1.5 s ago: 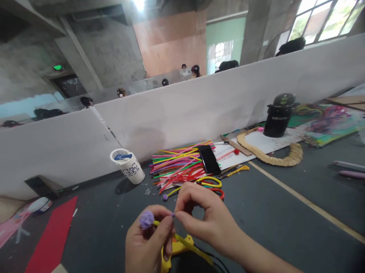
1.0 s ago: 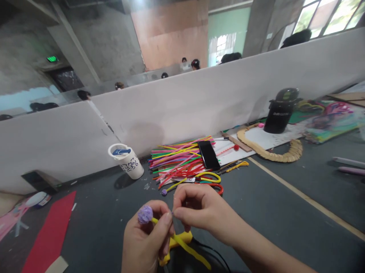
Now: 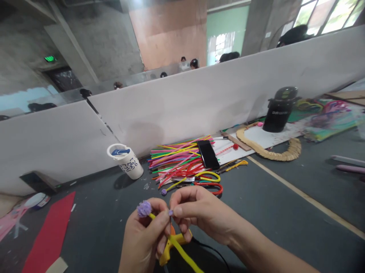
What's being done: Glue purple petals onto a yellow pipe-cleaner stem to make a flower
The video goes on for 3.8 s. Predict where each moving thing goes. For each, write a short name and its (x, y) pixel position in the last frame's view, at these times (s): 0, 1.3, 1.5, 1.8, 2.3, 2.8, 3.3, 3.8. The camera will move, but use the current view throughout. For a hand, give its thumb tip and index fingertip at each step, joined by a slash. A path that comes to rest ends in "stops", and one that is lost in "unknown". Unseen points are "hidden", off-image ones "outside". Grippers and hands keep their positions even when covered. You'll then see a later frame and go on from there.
purple flower on yellow pipe-cleaner stem: (145, 209) (170, 198) (170, 197) (169, 198) (169, 199) (168, 201) (172, 205) (172, 206)
small purple petal: (171, 212) (173, 205) hidden hidden hidden hidden hidden hidden
left hand: (175, 206)/(168, 217) (177, 203)/(177, 212) (176, 202)/(176, 214) (175, 201)/(176, 212) (176, 205)/(177, 215) (178, 206)/(178, 219) (177, 212)/(177, 226) (172, 211)/(179, 236)
right hand: (171, 216)/(174, 215) (176, 200)/(176, 208) (174, 199)/(175, 205) (173, 203)/(173, 209) (174, 201)/(172, 205) (173, 204)/(172, 208) (175, 205)/(169, 199) (177, 208)/(170, 202)

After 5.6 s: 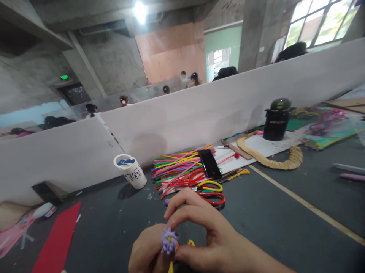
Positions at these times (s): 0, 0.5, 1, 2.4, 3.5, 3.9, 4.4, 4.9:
purple flower on yellow pipe-cleaner stem: (169, 241) outside (146, 215) (161, 204) (169, 201) (156, 202) stops
yellow hot glue gun: (190, 244) (190, 244) (173, 253) (221, 195) (202, 203) (221, 225) (222, 228) (221, 230)
small purple petal: hidden hidden hidden hidden (178, 211) (163, 216) stops
right hand: (172, 253)/(167, 240) outside (181, 247)/(175, 234) (196, 211)/(195, 209) (181, 205)/(182, 209) (199, 237)/(201, 238) (194, 235)/(204, 240) (194, 235)/(206, 242)

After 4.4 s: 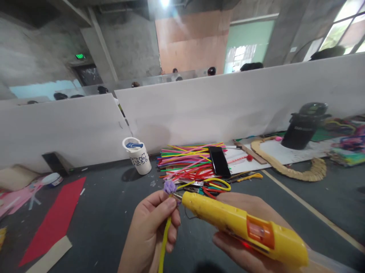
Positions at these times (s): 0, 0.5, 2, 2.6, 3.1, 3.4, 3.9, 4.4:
purple flower on yellow pipe-cleaner stem: (170, 188) (169, 187) (170, 187) (170, 186) (169, 185) (162, 183) (155, 180) (177, 190)
yellow hot glue gun: (242, 226) (240, 228) (239, 225) (236, 227) (242, 212) (246, 203) (180, 210) (206, 225)
small purple petal: (179, 201) (178, 200) (178, 201) (177, 200) (176, 200) (169, 195) (161, 195) (188, 203)
left hand: (180, 196)/(174, 210) (181, 194)/(175, 209) (181, 195)/(175, 211) (180, 192)/(176, 211) (180, 192)/(175, 210) (173, 188)/(169, 205) (163, 190)/(159, 205) (190, 195)/(185, 207)

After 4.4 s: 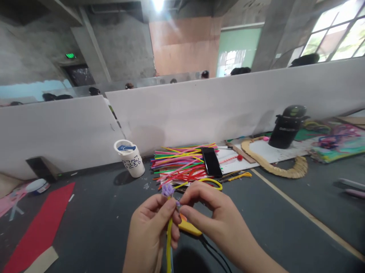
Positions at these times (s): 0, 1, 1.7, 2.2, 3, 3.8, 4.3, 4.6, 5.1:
purple flower on yellow pipe-cleaner stem: (168, 192) (184, 197) (181, 197) (183, 200) (180, 200) stops
small purple petal: (178, 205) (188, 201) hidden hidden hidden hidden hidden hidden hidden
left hand: (180, 197)/(175, 209) (193, 204)/(190, 222) (191, 205)/(190, 217) (194, 207)/(187, 226) (186, 213)/(191, 220) (185, 207)/(184, 218) (184, 209)/(186, 220) (183, 209)/(186, 222) (184, 208)/(182, 221)
right hand: (183, 204)/(184, 210) (193, 199)/(194, 210) (192, 199)/(191, 205) (195, 204)/(188, 213) (187, 207)/(183, 208) (190, 207)/(183, 208) (189, 208)/(182, 209) (189, 206)/(183, 207) (191, 204)/(184, 202)

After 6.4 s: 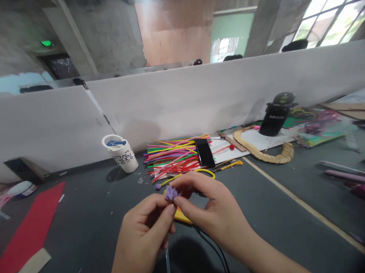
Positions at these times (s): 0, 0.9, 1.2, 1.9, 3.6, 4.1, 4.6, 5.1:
purple flower on yellow pipe-cleaner stem: (171, 194) (170, 193) (171, 194) (162, 188) (160, 205) (160, 207) (158, 207) (161, 201)
left hand: (178, 203)/(177, 217) (177, 202)/(178, 218) (176, 204)/(183, 214) (173, 194)/(169, 202) (160, 207)/(163, 199) unknown
right hand: (176, 197)/(169, 193) (178, 197)/(167, 190) (178, 199)/(168, 192) (179, 192)/(172, 182) (164, 222)/(169, 225) (166, 226)/(170, 227) (161, 220)/(167, 225) (165, 212)/(169, 216)

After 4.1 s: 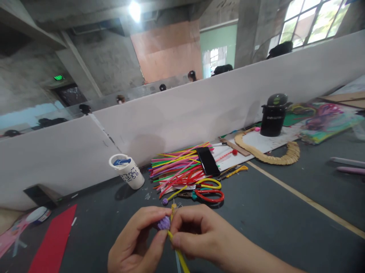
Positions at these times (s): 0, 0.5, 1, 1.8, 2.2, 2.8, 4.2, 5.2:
purple flower on yellow pipe-cleaner stem: (164, 224) (162, 225) (165, 219) (170, 200) (169, 209) (164, 221) (161, 225) (163, 219)
right hand: (171, 244)/(175, 244) (164, 238)/(172, 243) (168, 230)/(174, 234) (175, 212)/(182, 216) (180, 219)/(179, 226) (173, 235)/(175, 242) (177, 232)/(179, 245) (176, 231)/(174, 249)

